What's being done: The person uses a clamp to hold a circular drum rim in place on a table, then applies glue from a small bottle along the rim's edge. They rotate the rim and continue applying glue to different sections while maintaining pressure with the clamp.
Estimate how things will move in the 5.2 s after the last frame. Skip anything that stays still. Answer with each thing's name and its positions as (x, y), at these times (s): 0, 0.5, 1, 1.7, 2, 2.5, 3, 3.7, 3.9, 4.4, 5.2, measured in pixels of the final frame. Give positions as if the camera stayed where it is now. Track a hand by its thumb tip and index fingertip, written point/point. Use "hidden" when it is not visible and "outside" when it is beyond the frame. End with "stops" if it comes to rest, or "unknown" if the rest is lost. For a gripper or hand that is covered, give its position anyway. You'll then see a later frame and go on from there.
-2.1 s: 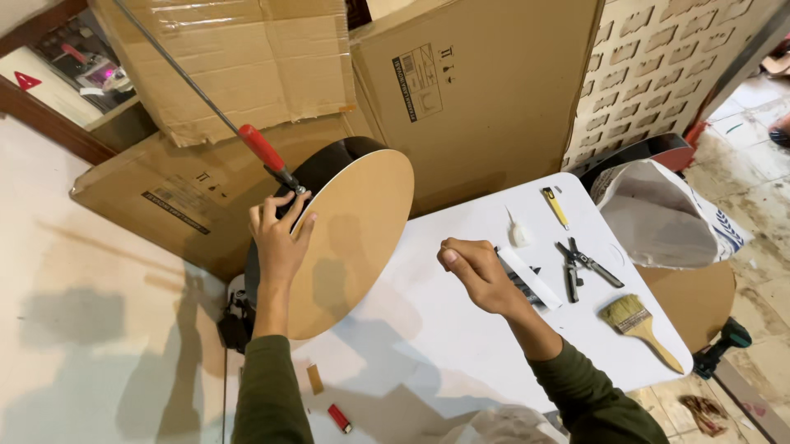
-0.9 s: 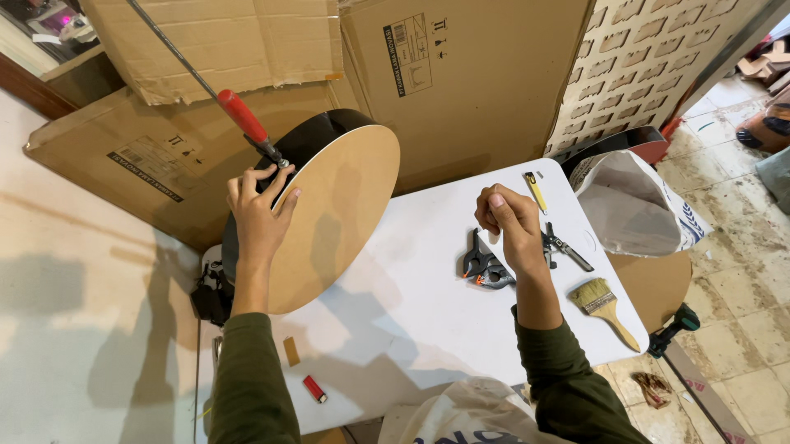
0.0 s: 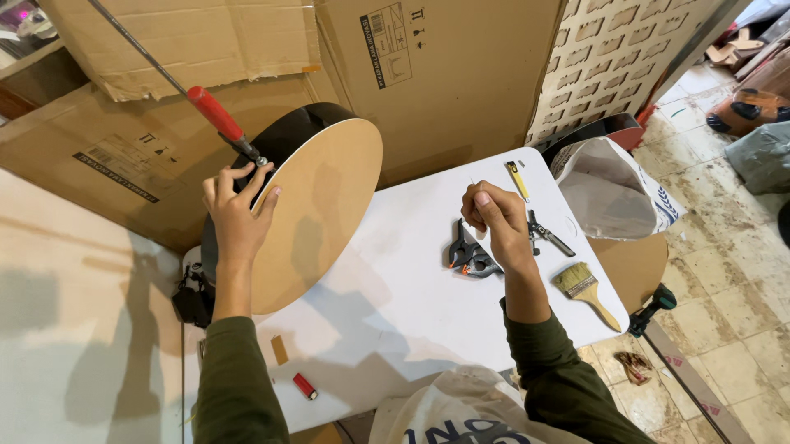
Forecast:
red-handled bar clamp: (216, 115) (209, 116) (210, 116) (209, 118) (212, 118) (207, 114) (227, 114) (235, 123) (238, 124) (242, 126) (231, 123)
small white glue bottle: hidden hidden hidden hidden (446, 295) (441, 374) (424, 258) (409, 190) (397, 167) (377, 159) (353, 151)
left hand: (278, 189)/(271, 166) (276, 190)/(269, 168) (275, 188)/(268, 168) (275, 191)/(267, 171) (278, 191)/(269, 169) (271, 186)/(264, 165) (260, 185)/(260, 186) (276, 194)/(271, 180) (281, 197)/(274, 181) (285, 198)/(275, 184) (277, 195)/(276, 180)
right hand: (480, 193)/(466, 217) (486, 195)/(472, 219) (486, 195)/(472, 220) (494, 205)/(476, 215) (437, 268)/(421, 276) (428, 364)/(421, 366) (422, 261)/(412, 252) (407, 196)/(401, 187) (399, 163)/(388, 159) (372, 158)/(362, 153) (349, 157)/(336, 145)

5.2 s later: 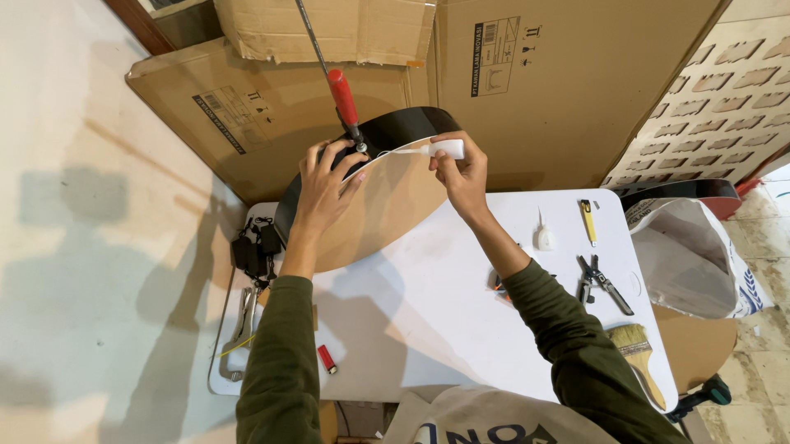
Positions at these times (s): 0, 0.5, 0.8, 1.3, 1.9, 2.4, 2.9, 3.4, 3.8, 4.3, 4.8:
red-handled bar clamp: (342, 97) (343, 98) (346, 94) (354, 91) (355, 92) (359, 92) (351, 93) (352, 93) (354, 94) (358, 95) (364, 98)
small white glue bottle: (446, 149) (438, 151) (439, 149) (438, 149) (426, 162) (424, 162) (423, 162) (432, 157) (436, 156) (429, 109) (429, 113)
left hand: (362, 173)/(365, 160) (364, 174)/(368, 159) (366, 171)/(369, 157) (370, 168)/(373, 154) (371, 168)/(373, 154) (374, 168)/(373, 155) (370, 170)/(368, 153) (370, 171)/(371, 152) (373, 176)/(372, 155) (372, 176)/(372, 155) (373, 178)/(354, 127)
right hand: (440, 154)/(431, 140) (432, 157)/(423, 141) (432, 155)/(425, 140) (432, 153)/(424, 139) (420, 165)/(415, 152) (417, 165)/(412, 152) (416, 165)/(412, 152) (425, 161)/(420, 148) (429, 162)/(424, 146) (426, 114)/(424, 93) (427, 117)/(425, 99)

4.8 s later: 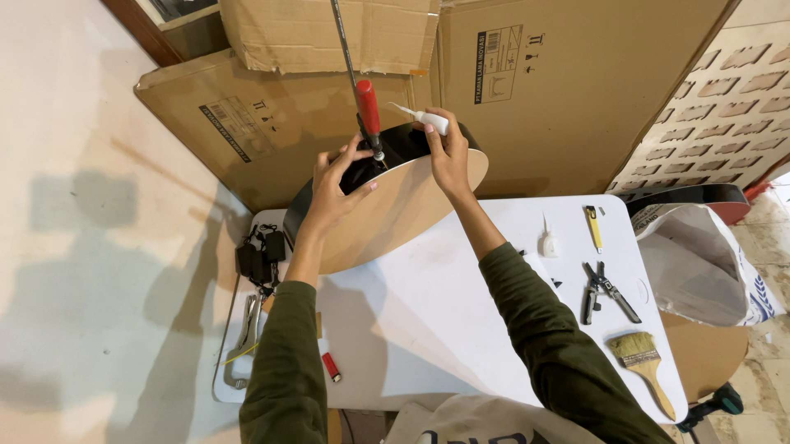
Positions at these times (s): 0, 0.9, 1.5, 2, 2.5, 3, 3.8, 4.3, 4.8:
red-handled bar clamp: (368, 107) (370, 100) (357, 91) (357, 93) (360, 93) (356, 95) stops
small white glue bottle: (432, 122) (435, 115) (431, 91) (437, 92) (458, 145) (436, 150) (431, 150) (437, 147) (444, 144)
left hand: (377, 186)/(358, 136) (376, 176)/(376, 135) (368, 171)/(375, 139) (369, 173)/(373, 139) (371, 173)/(376, 139) (369, 175)/(372, 139) stops
right hand: (430, 126)/(428, 108) (432, 119)/(429, 101) (426, 94)/(417, 78) (440, 100)/(424, 107) (452, 150)/(445, 136) (430, 153)/(424, 141) (424, 157)/(419, 145) (430, 153)/(426, 142) (432, 151)/(430, 137)

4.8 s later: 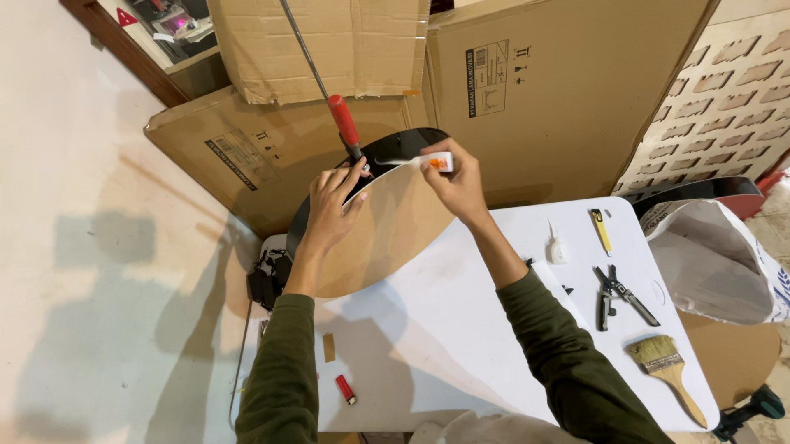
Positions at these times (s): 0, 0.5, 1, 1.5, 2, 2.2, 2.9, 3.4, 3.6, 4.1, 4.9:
small white glue bottle: (436, 162) (405, 131) (381, 136) stops
left hand: (365, 195)/(364, 159) (363, 197)/(363, 162) (364, 194)/(355, 155) (366, 198)/(343, 151) (371, 197)/(357, 152) (370, 194)/(357, 152) (372, 195)/(357, 188) (374, 191)/(337, 150) (375, 191)/(341, 161) (376, 194)/(348, 164) (374, 192)/(349, 161)
right hand: (425, 169)/(421, 156) (381, 148)/(395, 138) (360, 179)/(378, 149) (363, 183)/(375, 143) (373, 181)/(380, 146) stops

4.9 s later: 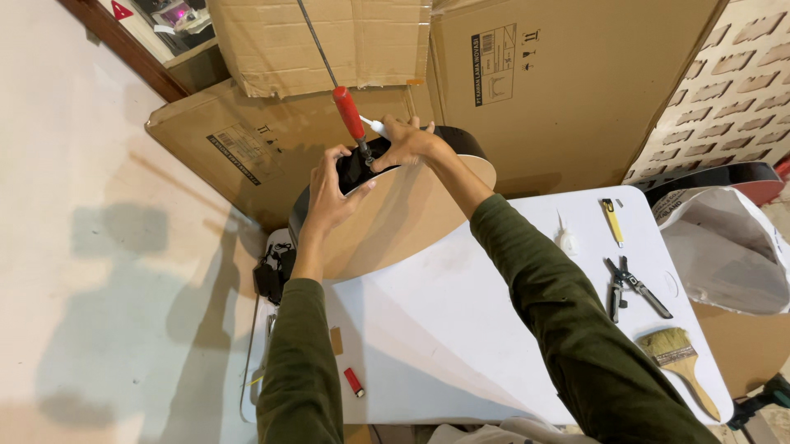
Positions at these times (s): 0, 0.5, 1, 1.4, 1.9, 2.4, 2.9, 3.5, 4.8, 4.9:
red-handled bar clamp: (348, 112) (345, 106) (338, 100) (341, 101) (343, 101) (345, 100) (342, 101) (347, 106) stops
left hand: (375, 186)/(348, 155) (369, 180)/(343, 150) (361, 175)/(338, 145) (362, 176)/(339, 146) (363, 178)/(339, 148) (366, 176)/(341, 145) (363, 176)/(339, 147) (365, 182)/(342, 150) (363, 187)/(337, 152) (362, 188)/(337, 154)

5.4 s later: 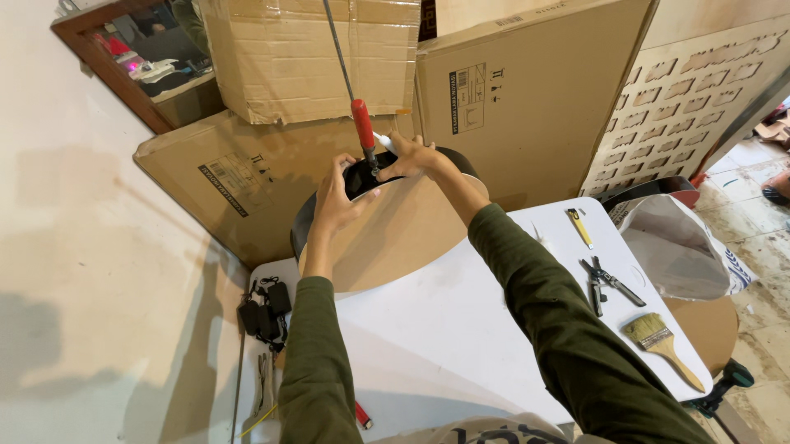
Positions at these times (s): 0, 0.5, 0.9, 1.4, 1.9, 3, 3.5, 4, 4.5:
small white glue bottle: (386, 143) (384, 142) (382, 143) (385, 144) (384, 144) (383, 146) (395, 135) (436, 160) (405, 183)
right hand: (374, 183)/(389, 150) (374, 183)/(389, 149) (375, 183)/(387, 151) (374, 184)/(387, 151) (374, 187)/(386, 150) (375, 188)/(383, 151) (378, 156)/(386, 146) (433, 165)/(424, 157) (397, 190)/(398, 189)

